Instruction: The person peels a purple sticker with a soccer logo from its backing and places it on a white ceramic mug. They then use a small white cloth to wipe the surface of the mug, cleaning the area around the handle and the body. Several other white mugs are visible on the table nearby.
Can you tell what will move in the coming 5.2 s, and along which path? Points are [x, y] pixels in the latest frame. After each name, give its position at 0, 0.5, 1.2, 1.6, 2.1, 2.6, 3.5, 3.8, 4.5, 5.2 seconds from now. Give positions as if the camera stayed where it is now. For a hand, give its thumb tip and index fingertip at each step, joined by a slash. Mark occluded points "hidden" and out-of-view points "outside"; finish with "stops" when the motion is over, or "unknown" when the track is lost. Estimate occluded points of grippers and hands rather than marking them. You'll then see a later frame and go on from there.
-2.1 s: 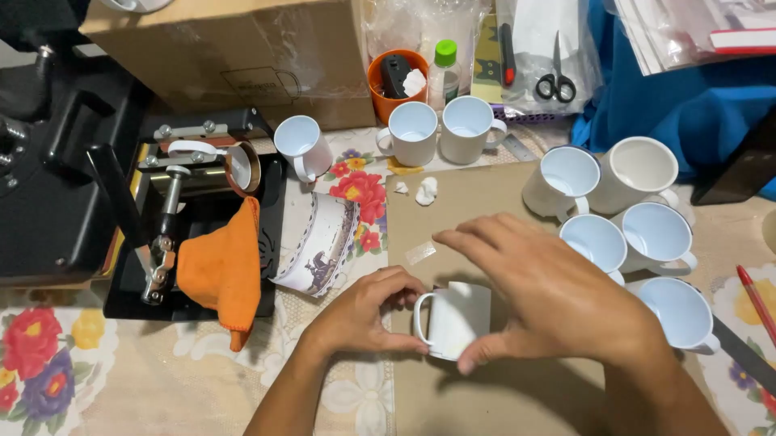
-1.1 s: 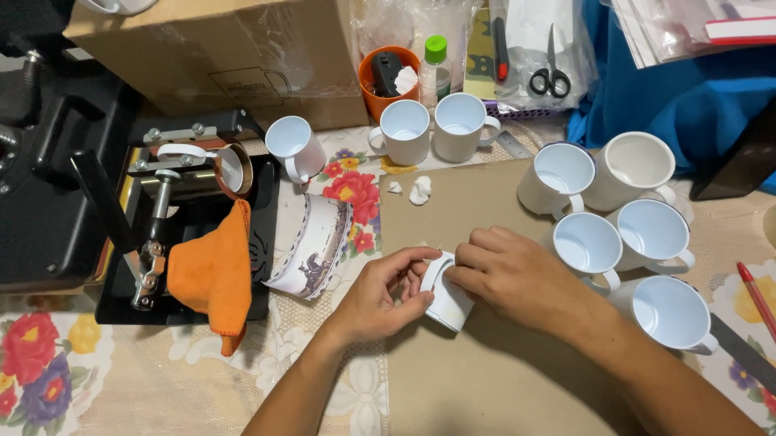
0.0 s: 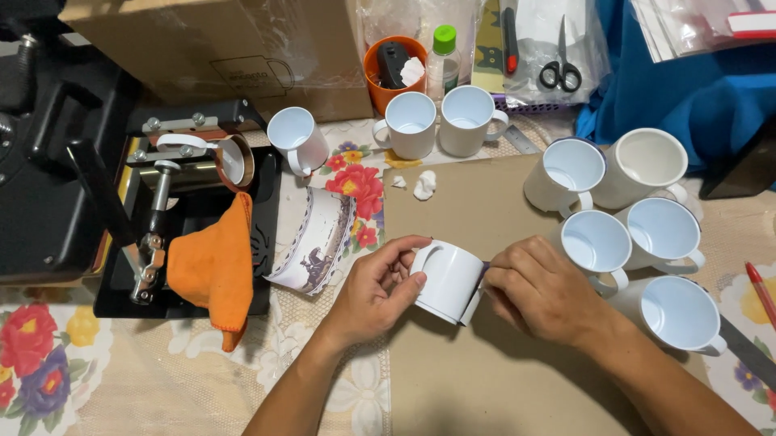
white ceramic mug: [447, 281] [442, 259] [410, 276] [386, 312] [392, 342] [401, 347] [410, 358] [407, 360] stops
purple soccer logo sticker sheet: [474, 297] [492, 257] [513, 220] [483, 228] [470, 281] [519, 346] [543, 374] [512, 371] hidden hidden
left hand: [422, 278]/[431, 247] [399, 255]/[403, 227] [371, 276]/[384, 225] [393, 273]/[400, 244] [409, 297]/[411, 275] [419, 302]/[426, 283] [424, 322]/[435, 294] [423, 321]/[434, 297] [427, 317]/[432, 295] [425, 314]/[432, 292]
right hand: [486, 280]/[491, 277] [516, 264]/[543, 261] [576, 231]/[618, 208] [574, 218]/[652, 185] [447, 323]/[444, 269] [446, 338]/[440, 329] [454, 336]/[455, 334] [465, 344]/[448, 341] [450, 340]/[472, 337] [455, 340]/[463, 330]

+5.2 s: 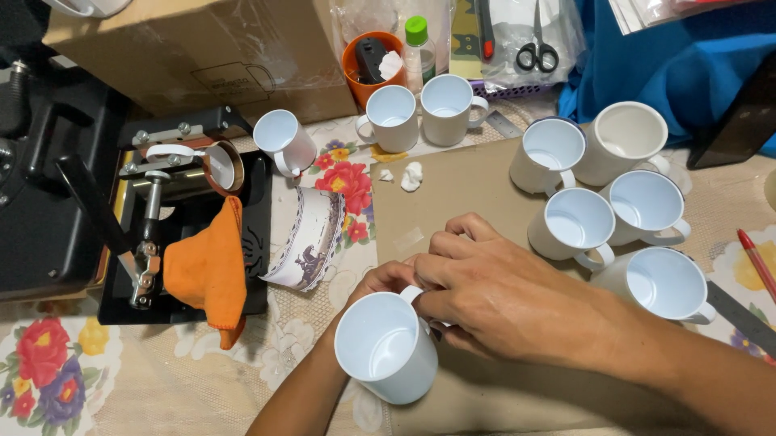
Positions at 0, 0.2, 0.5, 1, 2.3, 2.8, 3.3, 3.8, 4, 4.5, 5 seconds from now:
white ceramic mug: [386, 345] [386, 346] [384, 346] [404, 330] [433, 213] stops
purple soccer logo sticker sheet: hidden hidden hidden [501, 318] [470, 253] [440, 307] [486, 256] [485, 258] [480, 256] stops
left hand: [413, 303]/[419, 281] [412, 306]/[420, 286] [411, 308]/[419, 288] [408, 298]/[416, 274] [392, 246]/[386, 234] [446, 269]/[462, 248] [476, 306]/[479, 283] [482, 306]/[486, 291] [488, 305]/[488, 300] [493, 309]/[493, 303] [500, 316]/[502, 297]
right hand: [439, 326]/[447, 316] [436, 328]/[443, 314] [440, 326]/[433, 312] [481, 285]/[480, 271] [511, 200]/[513, 192] [485, 285]/[492, 249] [522, 295]/[510, 292] [519, 301]/[522, 289] [520, 302]/[528, 293] [530, 296]/[532, 291] [533, 282]/[535, 280]

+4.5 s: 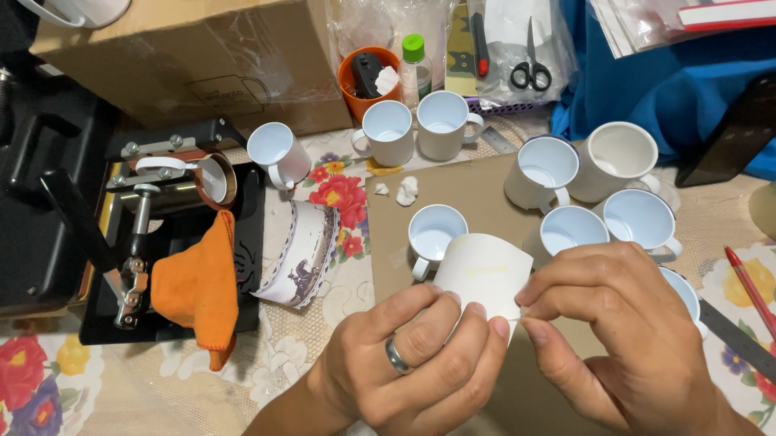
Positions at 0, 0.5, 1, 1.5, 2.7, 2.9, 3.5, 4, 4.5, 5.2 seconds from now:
purple soccer logo sticker sheet: [483, 281] [481, 279] [485, 277] [488, 274] [441, 248] [448, 252] [442, 279] [424, 259] [483, 302] [478, 353]
left hand: [499, 337]/[497, 330] [505, 345]/[506, 323] [506, 338]/[509, 319] [502, 343]/[508, 317] [436, 267]/[442, 263] [438, 270]/[443, 266] [405, 224]/[387, 221] [368, 183]/[352, 185] [488, 361]/[476, 270] [483, 354]/[485, 347]
right hand: [533, 321]/[534, 315] [535, 306]/[537, 304] [538, 296]/[542, 294] [544, 291]/[545, 292] [771, 209]/[772, 207] [696, 239]/[700, 237] [607, 282]/[622, 229] [504, 339]/[495, 310] [517, 318]/[511, 291] [518, 342]/[512, 307]

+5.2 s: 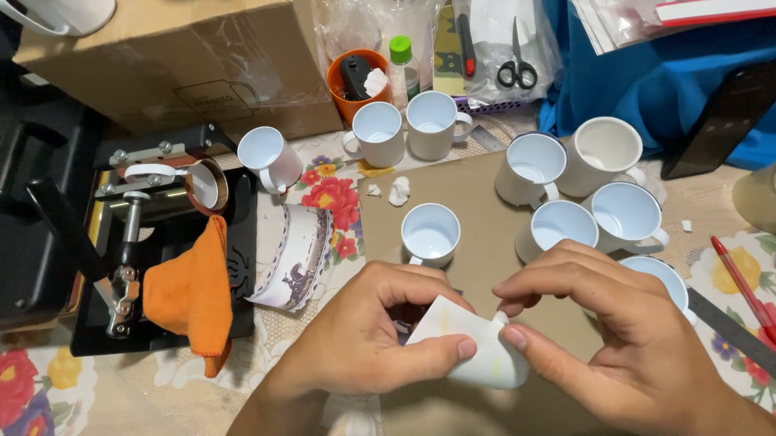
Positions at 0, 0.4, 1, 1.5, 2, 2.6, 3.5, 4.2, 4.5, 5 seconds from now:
purple soccer logo sticker sheet: [470, 344] [477, 356] [475, 368] [473, 372] [475, 371] [485, 377] [505, 339] [490, 313] [483, 312] [483, 309]
left hand: [475, 344]/[477, 338] [490, 328]/[483, 340] [494, 328]/[488, 345] [495, 336]/[491, 347] [497, 336]/[491, 350] [495, 343]/[486, 352] [553, 374]/[490, 331] [523, 368]/[531, 360] stops
right hand: [509, 332]/[502, 298] [517, 325]/[508, 323] [531, 339]/[513, 340] [536, 339]/[515, 351] [537, 341]/[519, 355] [536, 352]/[514, 334] [539, 330]/[530, 310] [561, 351]/[552, 336] [560, 342]/[554, 334] [559, 332]/[551, 332]

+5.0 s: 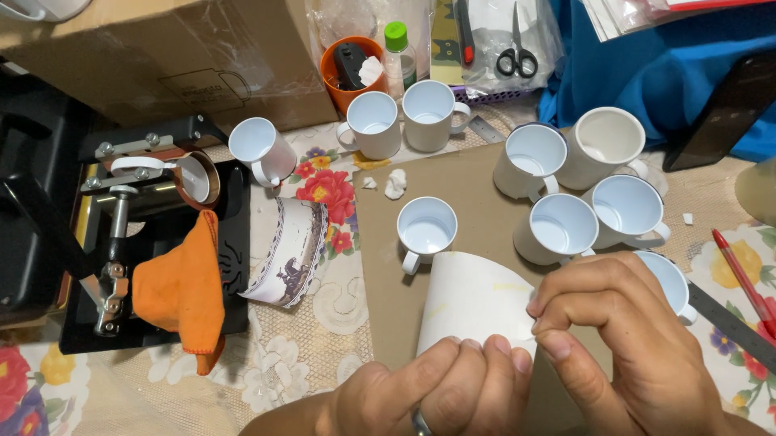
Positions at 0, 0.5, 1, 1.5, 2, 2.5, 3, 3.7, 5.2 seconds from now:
purple soccer logo sticker sheet: [477, 308] [475, 306] [480, 306] [489, 290] [493, 294] [490, 299] [504, 295] [497, 304] [513, 294]
left hand: [518, 365]/[522, 357] [522, 370]/[524, 359] [527, 363]/[526, 357] [505, 322]/[516, 318] [517, 359]/[525, 321] [519, 360]/[520, 339] [526, 354]/[523, 330] [500, 351]/[510, 335] [500, 308]/[511, 311]
right hand: [554, 331]/[546, 331] [555, 324]/[542, 330] [562, 322]/[545, 323] [563, 320]/[544, 315] [542, 331]/[547, 324] [537, 325]/[546, 327] [562, 316]/[553, 319] [675, 272]/[671, 245] [695, 226]/[699, 226]

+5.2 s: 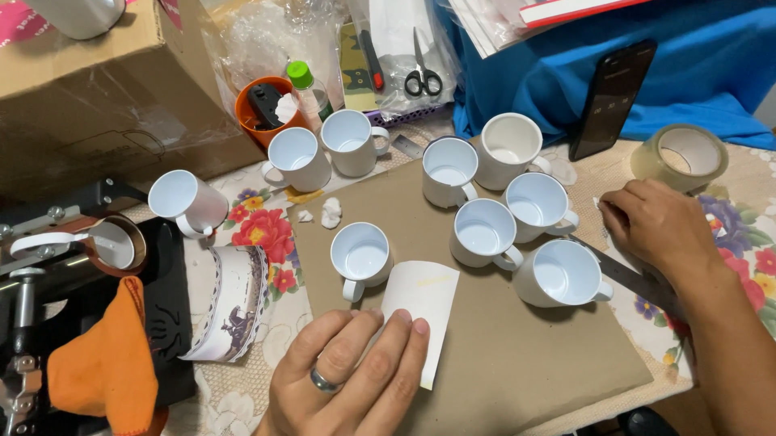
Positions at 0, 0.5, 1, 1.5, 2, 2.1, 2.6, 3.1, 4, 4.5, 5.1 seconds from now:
purple soccer logo sticker sheet: [417, 309] [413, 311] [369, 279] [388, 333] [371, 348] [368, 348] [362, 350] [327, 361] [262, 323] [238, 284] [222, 297]
curled white patterned paper wrap: [229, 303] [229, 303] [229, 303] [229, 303] [229, 303] [229, 303] [229, 303] [229, 303] [219, 286] [192, 279] [214, 256]
left hand: [405, 326]/[419, 326] [396, 322]/[401, 306] [297, 252]/[288, 255] [328, 287]/[313, 277] [315, 303]/[327, 291] [313, 299]/[308, 330] [325, 295]/[309, 331] [203, 306]/[208, 307] [226, 291]/[199, 285] [215, 310]/[204, 285] [256, 329]/[219, 327]
right hand: [606, 205]/[610, 204] [622, 198]/[623, 193] [471, 368]/[460, 260] [460, 356]/[446, 352] [437, 382]/[416, 371] [440, 372]/[408, 368] [387, 354]/[376, 308] [358, 366]/[340, 310] [280, 342]/[277, 283] [242, 316]/[255, 252] [259, 316]/[251, 264]

